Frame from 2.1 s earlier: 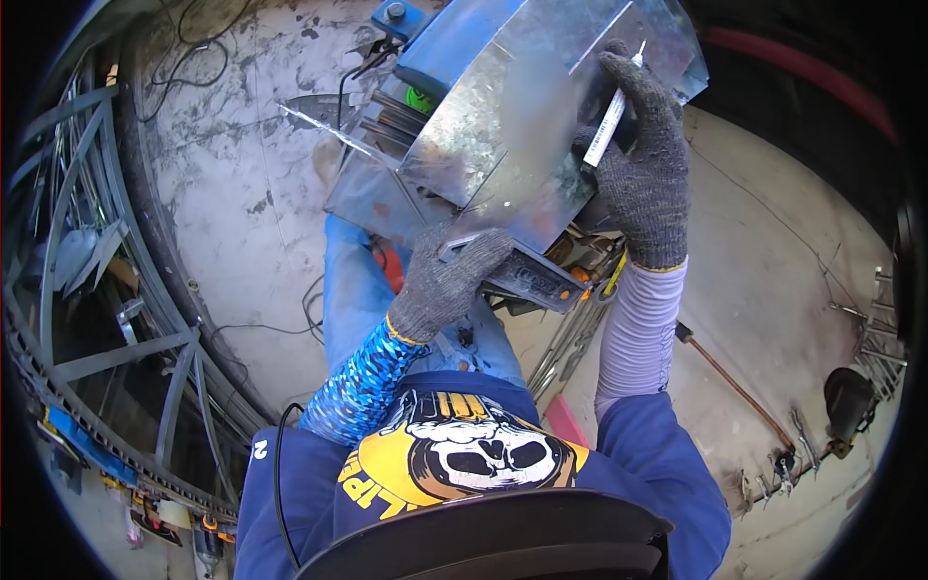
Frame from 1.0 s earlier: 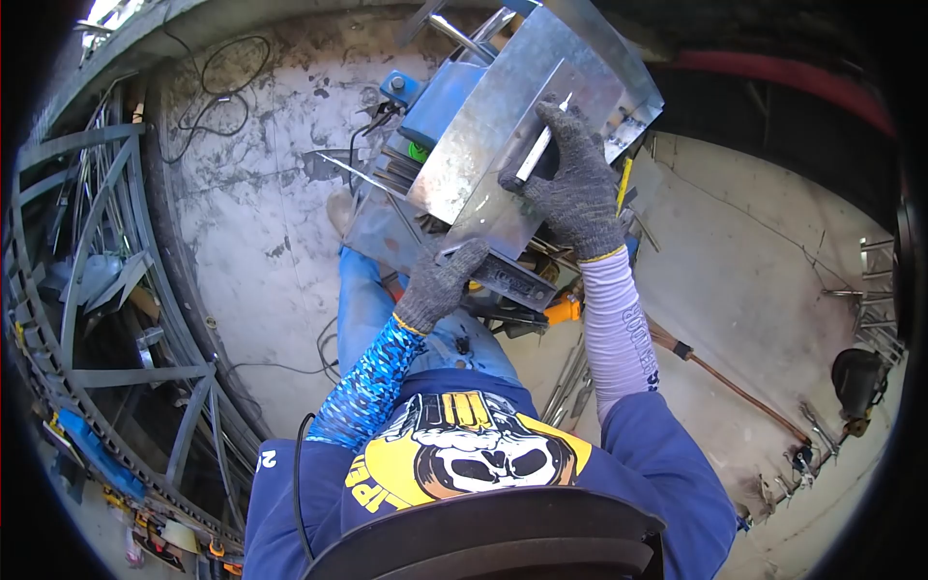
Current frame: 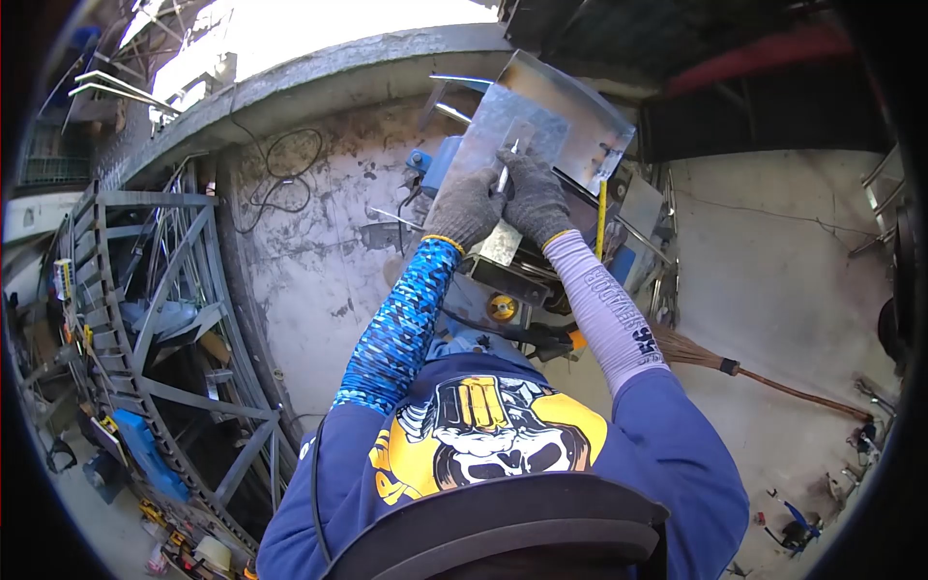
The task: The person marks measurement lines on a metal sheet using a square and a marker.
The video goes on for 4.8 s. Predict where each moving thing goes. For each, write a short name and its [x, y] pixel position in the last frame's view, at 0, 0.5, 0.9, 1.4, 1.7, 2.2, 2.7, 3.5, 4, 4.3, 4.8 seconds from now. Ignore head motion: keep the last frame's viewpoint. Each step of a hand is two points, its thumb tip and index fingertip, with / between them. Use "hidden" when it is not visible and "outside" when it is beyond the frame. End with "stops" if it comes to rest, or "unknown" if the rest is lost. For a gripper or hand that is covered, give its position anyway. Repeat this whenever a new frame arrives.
white marker pen: [506, 171] [471, 152] [494, 141] [505, 133] [507, 130] [513, 133] [509, 142] [501, 160] [510, 138] [507, 143] [503, 150]
left hand: [507, 195]/[493, 181] [467, 178]/[460, 165] [483, 164]/[479, 146] [493, 157]/[490, 138] [496, 158]/[493, 138] [503, 159]/[500, 139] [495, 171]/[489, 155] [487, 190]/[481, 174] [500, 160]/[494, 143] [473, 205]/[470, 188] [481, 193]/[475, 178]
right hand: [496, 195]/[504, 152] [493, 205]/[518, 137] [497, 207]/[523, 141] stops

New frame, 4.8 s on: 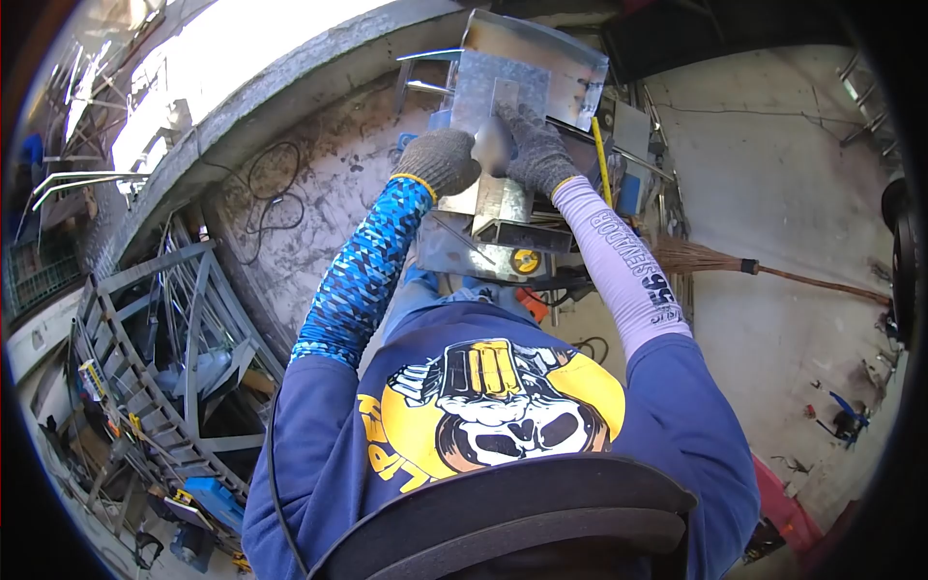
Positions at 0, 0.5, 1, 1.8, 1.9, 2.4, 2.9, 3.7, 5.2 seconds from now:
white marker pen: [478, 116] [476, 125] [459, 139] [467, 145] [467, 147] [467, 169] [463, 186] [468, 175] hidden
left hand: [469, 165]/[459, 150] [470, 144]/[464, 130] [443, 156]/[442, 145] [458, 158]/[457, 147] [457, 160]/[456, 148] [455, 188]/[457, 174] [450, 207]/[451, 194] [456, 199]/[462, 174] [451, 238]/[454, 218]

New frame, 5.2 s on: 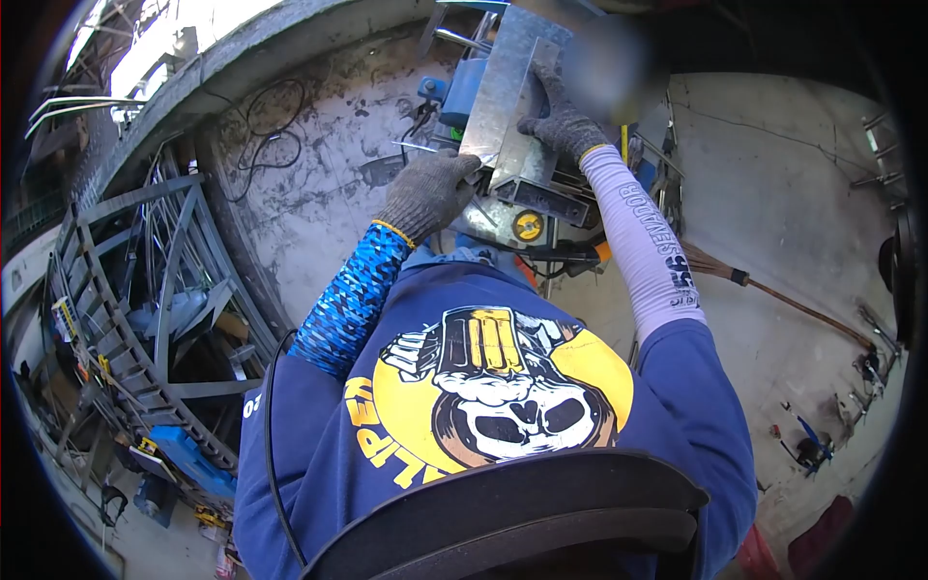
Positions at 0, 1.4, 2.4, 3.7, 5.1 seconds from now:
white marker pen: hidden [525, 45] [517, 69] [522, 50] [475, 184]
left hand: [468, 186]/[473, 167] [514, 62]/[514, 50] [497, 87]/[505, 74] [514, 62]/[512, 54] [450, 204]/[456, 189]

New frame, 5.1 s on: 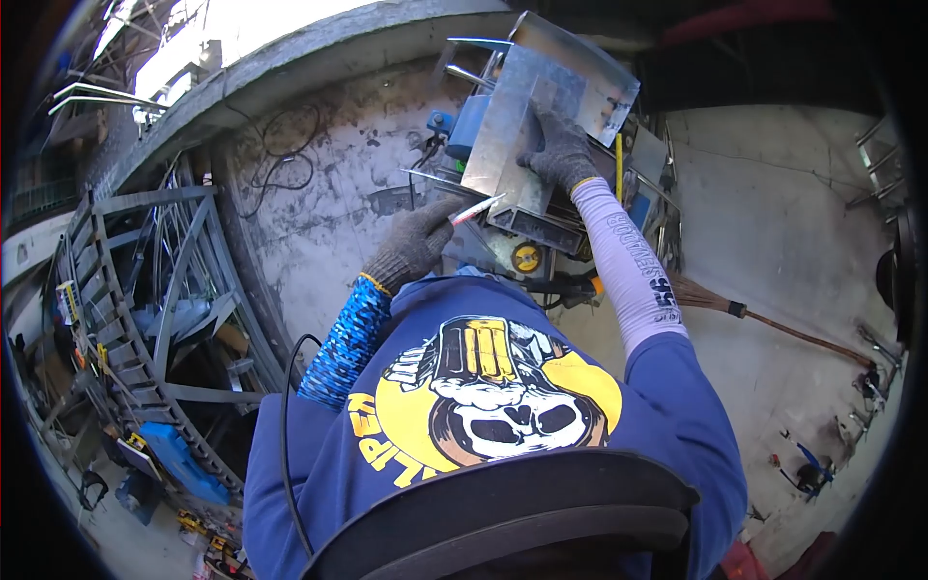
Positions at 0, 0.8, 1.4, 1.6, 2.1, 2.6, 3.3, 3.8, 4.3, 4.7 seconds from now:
white marker pen: [474, 210] [514, 216] [516, 215] [520, 214] [577, 201] [579, 184] [552, 109] [586, 104] [590, 90] [579, 87]
steel try square: [528, 177] [524, 161] [523, 154] [525, 153] [512, 160] [528, 195] [513, 61] [503, 88] [505, 91] [512, 82]
left hand: [450, 227]/[456, 214] [505, 231]/[508, 229] [504, 229]/[504, 222] [505, 228]/[502, 222] [483, 229]/[486, 226] [511, 201]/[513, 199] [525, 16]/[509, 26] [537, 36]/[524, 38] [535, 51]/[531, 41] [545, 53]/[523, 40]
right hand: [523, 159]/[535, 101] [525, 162]/[538, 124] [578, 230]/[597, 206] [525, 231]/[520, 208] [562, 198]/[573, 184] [556, 194]/[566, 165] [533, 97]/[555, 88] [591, 95]/[574, 91] [568, 74]/[575, 75] [556, 73]/[567, 71]

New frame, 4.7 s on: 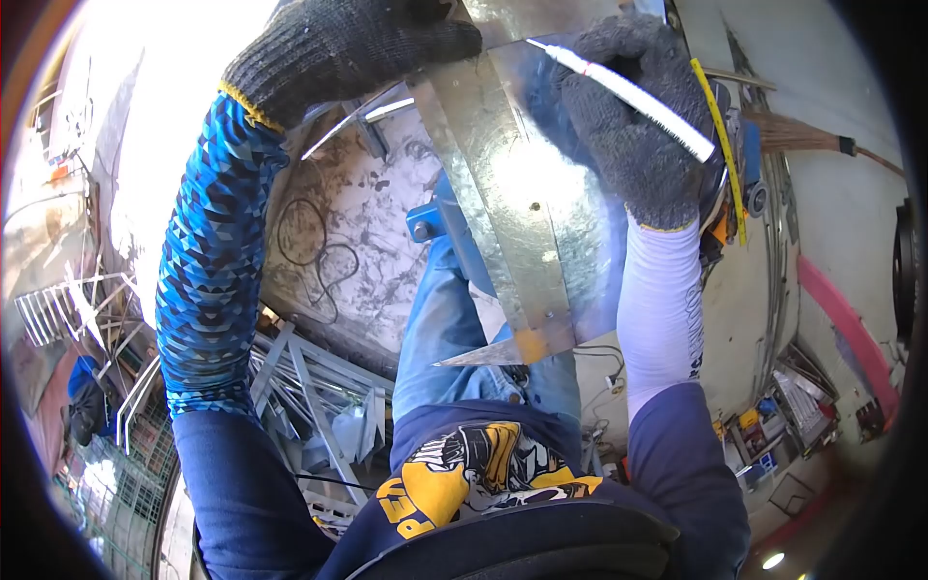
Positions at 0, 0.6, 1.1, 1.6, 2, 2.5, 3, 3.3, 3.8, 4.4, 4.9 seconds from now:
white marker pen: [632, 96] [643, 91] [639, 93] [611, 112] [599, 166] [585, 158] [581, 158] stops
left hand: [488, 41]/[418, 38] [481, 45]/[421, 32] [473, 46]/[419, 32] [477, 46]/[449, 37] [484, 42]/[452, 28] [490, 44]/[448, 37] stops
right hand: [554, 82]/[576, 58] [567, 57]/[590, 56] [556, 69]/[583, 53] [543, 92]/[544, 49] [532, 155]/[552, 92] [537, 159]/[563, 85] [533, 160]/[553, 87] stops

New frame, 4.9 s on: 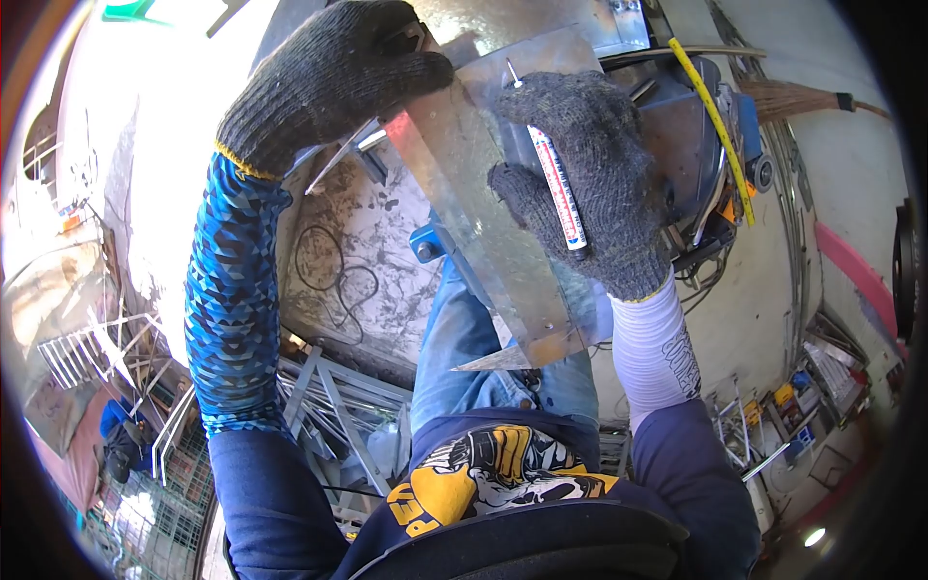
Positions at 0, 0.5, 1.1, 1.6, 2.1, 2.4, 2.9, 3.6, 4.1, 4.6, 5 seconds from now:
white marker pen: [551, 171] [546, 172] [610, 100] [571, 112] [554, 119] [554, 124] [565, 109] [549, 112] [565, 119] [596, 148] [592, 138]
right hand: [514, 171]/[510, 103] [510, 171]/[511, 102] [516, 83]/[525, 56] [501, 89]/[534, 82] [496, 113]/[494, 82] [491, 115]/[491, 80] [487, 103]/[497, 76] [480, 102]/[493, 76] [491, 107]/[490, 84] [518, 114]/[529, 108] [503, 112]/[512, 98]

